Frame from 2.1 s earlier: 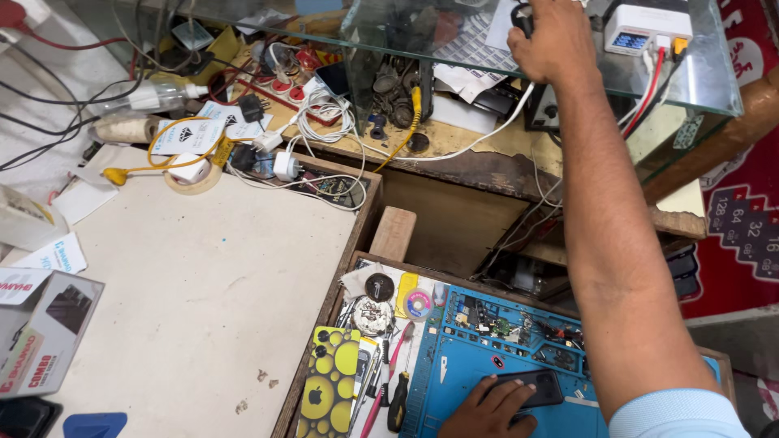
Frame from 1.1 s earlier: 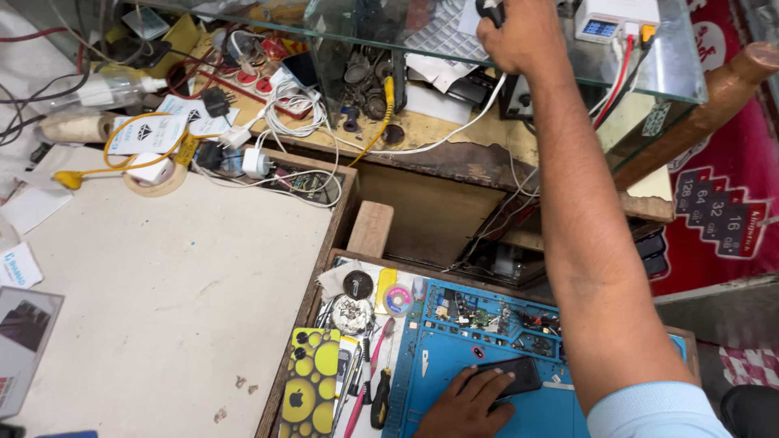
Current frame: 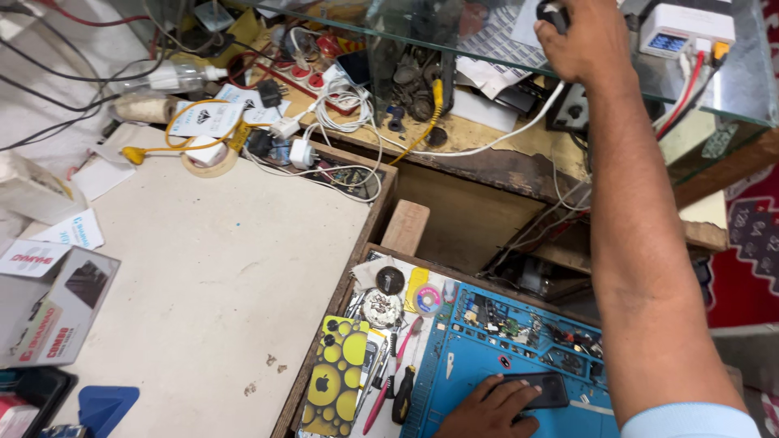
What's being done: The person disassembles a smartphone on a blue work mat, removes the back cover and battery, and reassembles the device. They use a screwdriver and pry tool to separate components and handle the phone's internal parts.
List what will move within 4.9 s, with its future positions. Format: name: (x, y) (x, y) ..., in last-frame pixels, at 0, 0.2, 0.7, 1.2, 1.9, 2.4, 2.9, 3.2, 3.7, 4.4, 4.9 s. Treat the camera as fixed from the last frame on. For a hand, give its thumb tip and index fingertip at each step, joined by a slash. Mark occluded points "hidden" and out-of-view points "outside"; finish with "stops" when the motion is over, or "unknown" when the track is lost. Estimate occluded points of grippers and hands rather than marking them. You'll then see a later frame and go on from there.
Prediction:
left hand: (528, 436)/(522, 427) (523, 426)/(526, 401) (507, 422)/(521, 401) (529, 420)/(527, 395) (528, 432)/(522, 424) (530, 435)/(523, 429) outside/(525, 429) outside/(520, 429) outside/(524, 434) stops
right hand: (542, 32)/(560, 10) (540, 37)/(559, 7) (543, 38)/outside (550, 36)/outside (544, 38)/outside (549, 41)/(545, 5) (546, 41)/outside (546, 44)/outside (555, 41)/(571, 3) (555, 42)/(566, 9) (559, 41)/(558, 11)

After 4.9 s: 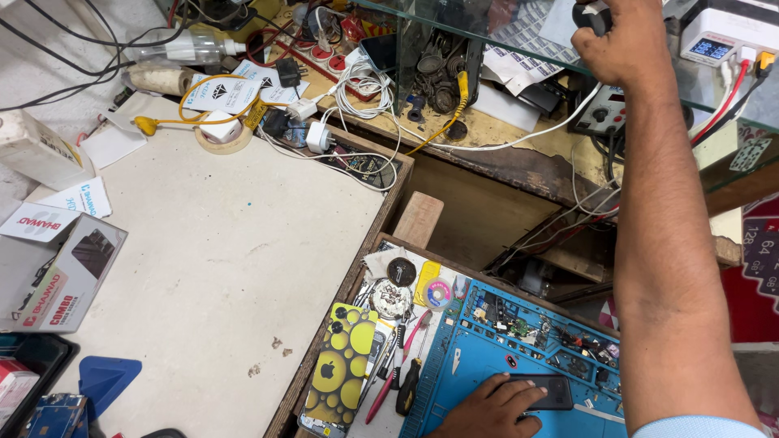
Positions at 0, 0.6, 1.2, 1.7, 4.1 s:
left hand: outside/(528, 430) outside/(528, 428) (532, 434)/(523, 425) (543, 435)/(557, 421) unknown

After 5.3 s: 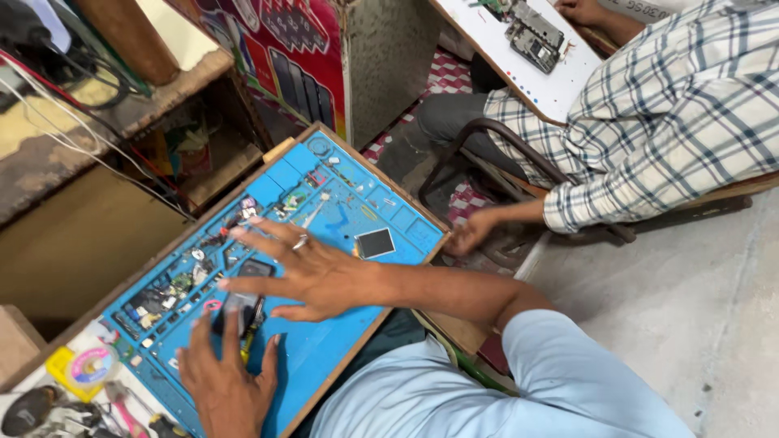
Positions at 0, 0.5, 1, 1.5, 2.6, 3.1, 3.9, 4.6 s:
left hand: (279, 340)/(233, 310) (274, 348)/(249, 324) (273, 341)/(259, 321) (267, 341)/(256, 322) (273, 336)/(266, 318) (265, 347)/(256, 326) (278, 334)/(267, 317) (276, 340)/(263, 320)
right hand: (275, 313)/(229, 284) (13, 187)/outside outside outside outside outside outside outside

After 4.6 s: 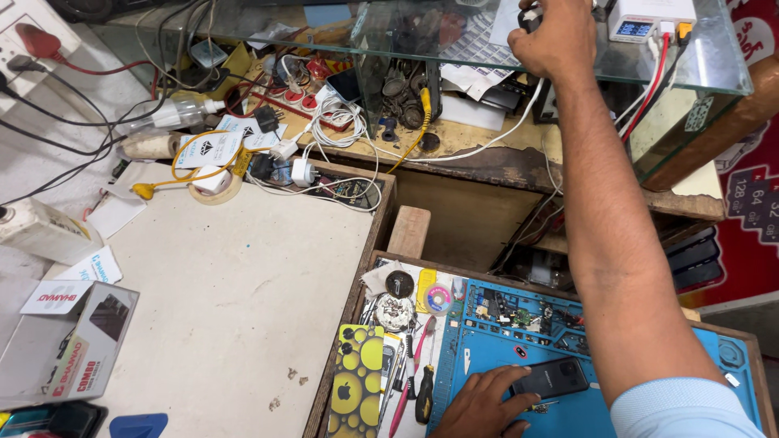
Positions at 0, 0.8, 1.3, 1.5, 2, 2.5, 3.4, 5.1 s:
left hand: (526, 432)/(533, 405) (526, 433)/(535, 406) (527, 433)/(536, 406) (526, 434)/(534, 407) (525, 432)/(533, 405) (526, 430)/(533, 403) (525, 431)/(534, 403) outside/(535, 425)
right hand: (518, 37)/(530, 8) (523, 35)/(546, 16) (523, 34)/(544, 14) (523, 34)/(547, 14) (526, 35)/(548, 22) (523, 31)/(541, 26) (518, 30)/(538, 23) (579, 58)/(627, 33)

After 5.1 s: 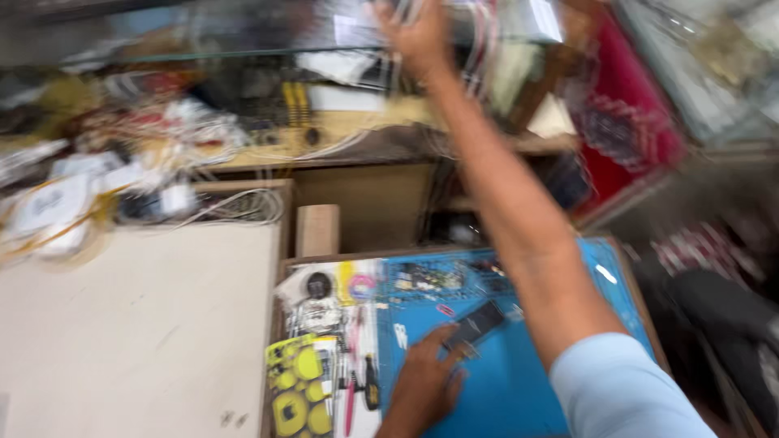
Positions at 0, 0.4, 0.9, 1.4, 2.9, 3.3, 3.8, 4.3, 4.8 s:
small black and red phone: (472, 327) (472, 327) (472, 327) (472, 327) (432, 347) (489, 383) (483, 386) (471, 386) (471, 386)
yellow and black screwdriver: hidden (464, 368) (464, 368) (464, 368) (474, 386) (556, 350) (560, 348) (614, 310) (575, 319)
left hand: (461, 376)/(464, 345) (429, 354)/(429, 325) (395, 359)/(388, 330) (351, 376)/(329, 347) (423, 345)/(419, 332) (489, 388)/(479, 361) (504, 371)/(492, 365) (481, 286)/(466, 277) (492, 322)/(481, 298)
right hand: (370, 6)/outside (552, 298)/(585, 234) (632, 305)/(642, 280) (648, 322)/(648, 296) (488, 373)/(482, 365) (526, 354)/(531, 343) (532, 352)/(536, 337) (596, 312)/(595, 301) (555, 329)/(557, 317)

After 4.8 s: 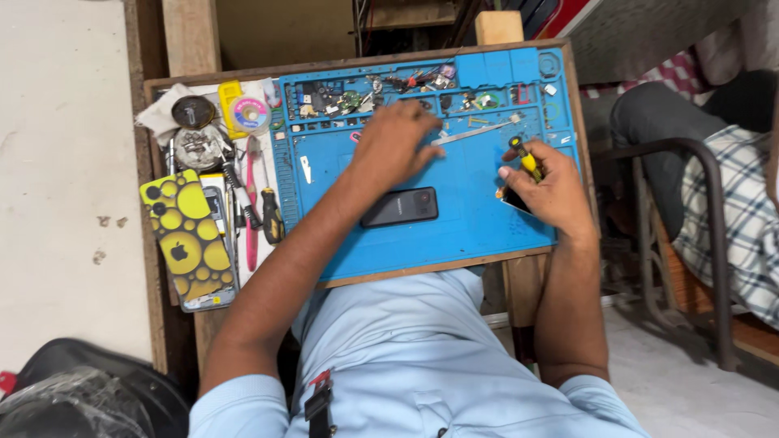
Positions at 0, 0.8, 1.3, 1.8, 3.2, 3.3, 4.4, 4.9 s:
small black and red phone: (399, 207) (399, 207) (399, 207) (409, 213) (396, 174) (405, 185) (419, 218) (422, 195)
black phone back cover: hidden hidden hidden hidden (435, 152) (482, 127) (283, 153) (250, 195)
yellow and black screwdriver: (526, 159) (529, 155) (515, 166) (436, 206) (463, 189) (510, 160) (311, 176) (269, 221)
left hand: (440, 155)/(436, 128) (374, 176)/(359, 151) (389, 176)/(381, 156) (404, 241)/(397, 195) (411, 190)/(414, 152) (417, 190)/(422, 175) (435, 223)/(432, 202) (435, 221)/(434, 178)
right hand: (503, 173)/(509, 162) (500, 178)/(530, 160) (502, 166)/(509, 158) (424, 232)/(425, 185) (457, 178)/(459, 144) (498, 154)/(504, 127) (314, 181)/(304, 169) (286, 222)/(272, 216)

